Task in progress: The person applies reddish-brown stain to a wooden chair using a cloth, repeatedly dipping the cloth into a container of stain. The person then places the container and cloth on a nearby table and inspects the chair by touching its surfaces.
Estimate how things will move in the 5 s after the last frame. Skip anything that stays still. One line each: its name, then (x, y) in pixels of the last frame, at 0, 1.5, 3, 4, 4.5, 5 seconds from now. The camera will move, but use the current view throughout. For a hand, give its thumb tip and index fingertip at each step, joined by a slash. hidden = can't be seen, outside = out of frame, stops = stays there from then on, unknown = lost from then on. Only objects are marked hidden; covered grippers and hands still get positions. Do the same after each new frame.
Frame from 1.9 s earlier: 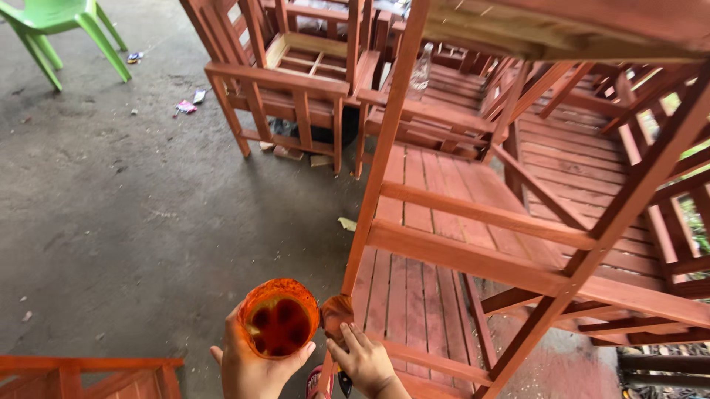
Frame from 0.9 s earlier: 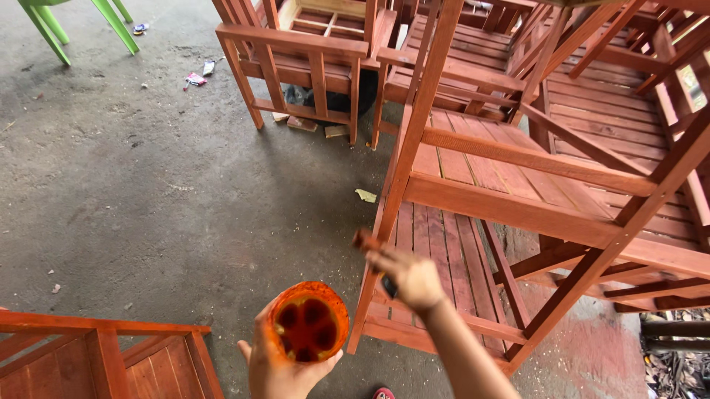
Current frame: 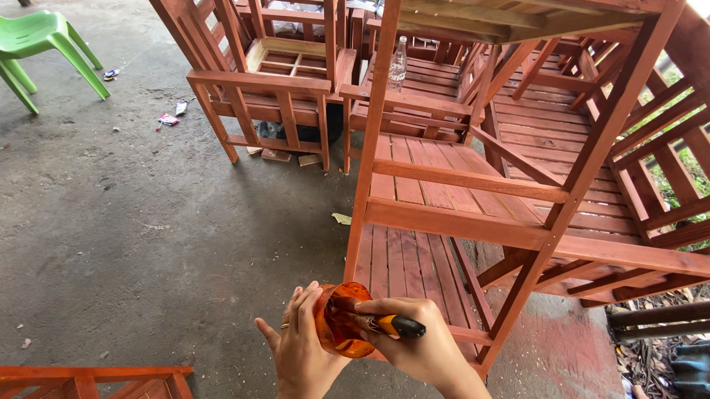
orange plastic stain cup: (345, 319) (312, 320) (311, 332) (312, 316) (314, 313) (326, 318)
paintbrush with yellow and black handle: (375, 320) (381, 282) (367, 319) (403, 329) (453, 337) (438, 327)
left hand: (363, 341)/(317, 287) (340, 338)/(288, 294) (337, 352)/(288, 310) (331, 338)/(291, 295) (332, 334)/(293, 292) (346, 343)/(305, 300)
right hand: (362, 331)/(359, 307) (384, 275)/(385, 276) (365, 311)/(370, 308) (399, 337)/(397, 325) (444, 341)/(447, 334) (433, 333)/(435, 322)

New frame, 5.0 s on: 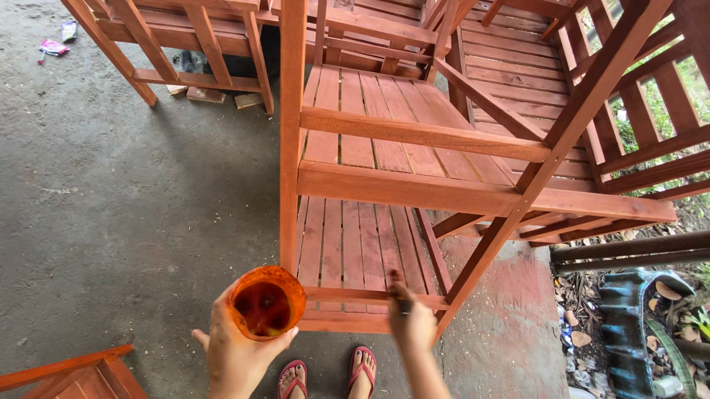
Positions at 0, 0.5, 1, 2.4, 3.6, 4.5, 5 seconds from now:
orange plastic stain cup: (266, 304) (316, 304) (330, 290) (358, 295) (259, 317) (260, 321) (280, 319)
paintbrush with yellow and black handle: (398, 290) (424, 303) (456, 247) (460, 267) (336, 257) (337, 263) (334, 266)
left hand: (292, 329)/(238, 285) (344, 325)/(288, 281) (360, 312)/(303, 276) (375, 318)/(328, 264) (290, 330)/(222, 308) (293, 336)/(224, 310) (305, 336)/(246, 306)
right hand: (393, 297)/(395, 285) (418, 320)/(415, 302) (459, 270)/(455, 245) (455, 279)/(453, 251) (335, 243)/(339, 251) (328, 250)/(336, 257) (326, 254)/(333, 257)

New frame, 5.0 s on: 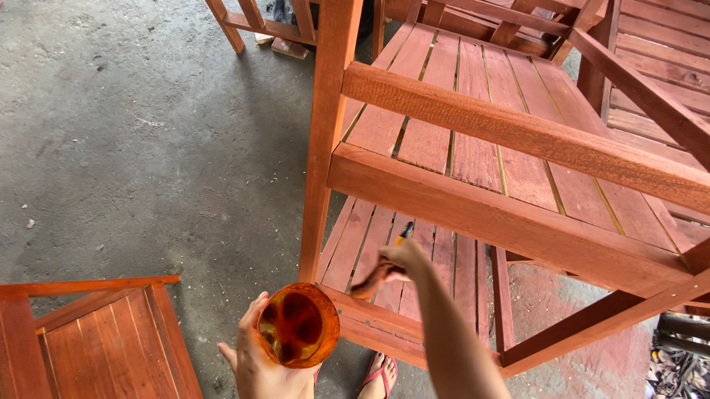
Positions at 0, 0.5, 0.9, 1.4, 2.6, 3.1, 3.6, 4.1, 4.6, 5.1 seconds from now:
orange plastic stain cup: (297, 326) (317, 319) (325, 323) (336, 325) (363, 319) (368, 324) (371, 322) (378, 299) (373, 299) (361, 304)
paintbrush with yellow and black handle: (379, 269) (380, 263) (445, 284) (430, 285) (473, 285) (477, 303) (477, 296) (469, 280) (434, 302) (476, 295)
left hand: (322, 354)/(263, 301) (342, 344)/(285, 293) (352, 347)/(291, 298) (362, 350)/(300, 294) (388, 344)/(330, 292) (392, 349)/(334, 296) (392, 348)/(338, 290) (391, 329)/(345, 269) (381, 316)/(346, 270) (375, 326)/(327, 277)
right hand: (374, 253)/(381, 259) (377, 253)/(381, 261) (441, 268)/(445, 272) (423, 277)/(432, 280) (463, 283)/(473, 283) (469, 294)/(481, 285) (469, 280)/(480, 283) (472, 274)/(471, 268) (429, 311)/(422, 292) (481, 278)/(484, 287)

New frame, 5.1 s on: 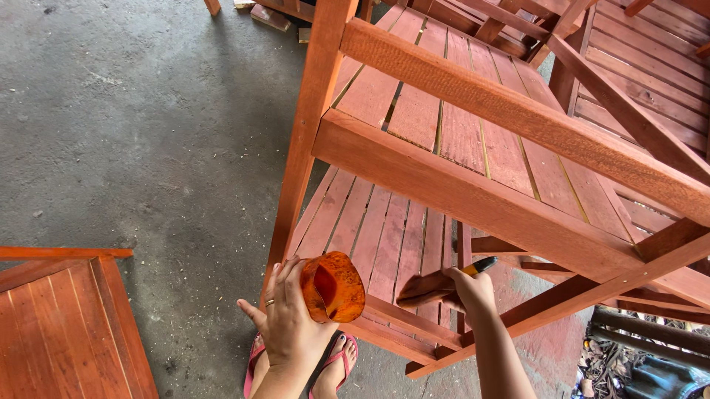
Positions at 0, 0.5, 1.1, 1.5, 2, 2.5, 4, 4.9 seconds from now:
orange plastic stain cup: (332, 288) (333, 299) (332, 300) (313, 302) (283, 296) (258, 297) (239, 282) (240, 286)
paintbrush with yellow and black handle: (442, 285) (436, 292) (448, 290) (390, 255) (459, 288) (370, 253) (327, 268) (433, 344)
left hand: (344, 310)/(299, 260) (347, 320)/(301, 269) (346, 324)/(296, 271) (333, 325)/(276, 274) (307, 316)/(246, 275) (285, 315)/(219, 279) (265, 307)/(202, 260) (257, 319)/(208, 253)
right hand: (448, 269)/(449, 278) (434, 289)/(439, 283) (443, 285)/(453, 280) (388, 247)/(395, 250) (448, 281)/(457, 284) (364, 246)/(370, 249) (330, 259)/(333, 265) (422, 335)/(433, 342)

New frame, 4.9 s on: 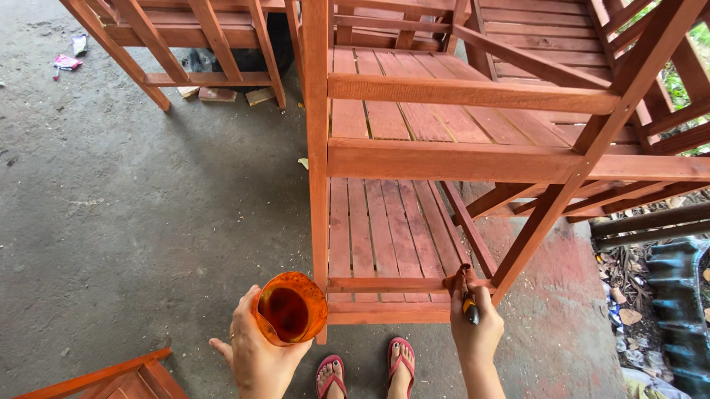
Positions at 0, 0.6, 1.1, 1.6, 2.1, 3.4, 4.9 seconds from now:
orange plastic stain cup: (290, 309) (287, 306) (273, 307) (270, 315) (302, 330) outside outside
paintbrush with yellow and black handle: (466, 293) (408, 301) (420, 308) (392, 315) (525, 328) hidden (565, 392)
left hand: (314, 332)/(253, 292) (315, 328)/(249, 285) (300, 331)/(235, 289) (301, 337)/(233, 293) (334, 356)/(266, 306) outside/(314, 395) outside/(349, 372)
right hand: (453, 290)/(465, 292) (402, 302)/(409, 295) (411, 307)/(416, 303) (387, 316)/(391, 307) (520, 316)/(532, 315) (657, 383)/(639, 362) outside/(580, 370)

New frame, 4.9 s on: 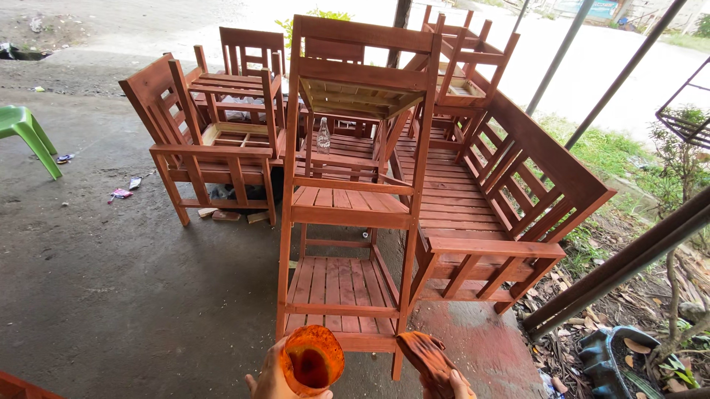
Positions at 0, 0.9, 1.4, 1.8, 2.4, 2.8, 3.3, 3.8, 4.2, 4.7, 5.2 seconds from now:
orange plastic stain cup: (312, 360) (301, 363) (301, 362) (302, 362) (304, 361) (303, 360) (318, 307) (312, 290) (311, 303) (310, 303) (323, 279)
paintbrush with yellow and black handle: (432, 364) (421, 367) (418, 366) (420, 366) (422, 365) (422, 365) (394, 296) (384, 282) (337, 311) (328, 308) (352, 277)
left hand: (329, 391)/(291, 331) (318, 394)/(279, 337) (316, 395)/(278, 337) (317, 394)/(281, 337) (319, 392)/(284, 335) (320, 392)/(284, 333) (335, 336)/(296, 293) (324, 319)/(295, 267) (325, 327)/(295, 274) (321, 327)/(296, 273) (334, 299)/(308, 253)
right hand: (454, 361)/(443, 352) (442, 365)/(432, 356) (440, 363)/(430, 354) (442, 363)/(432, 354) (443, 359)/(431, 352) (443, 361)/(433, 356) (405, 291)/(404, 290) (384, 284)/(392, 274) (330, 319)/(331, 296) (321, 317)/(322, 294) (347, 287)/(345, 266)

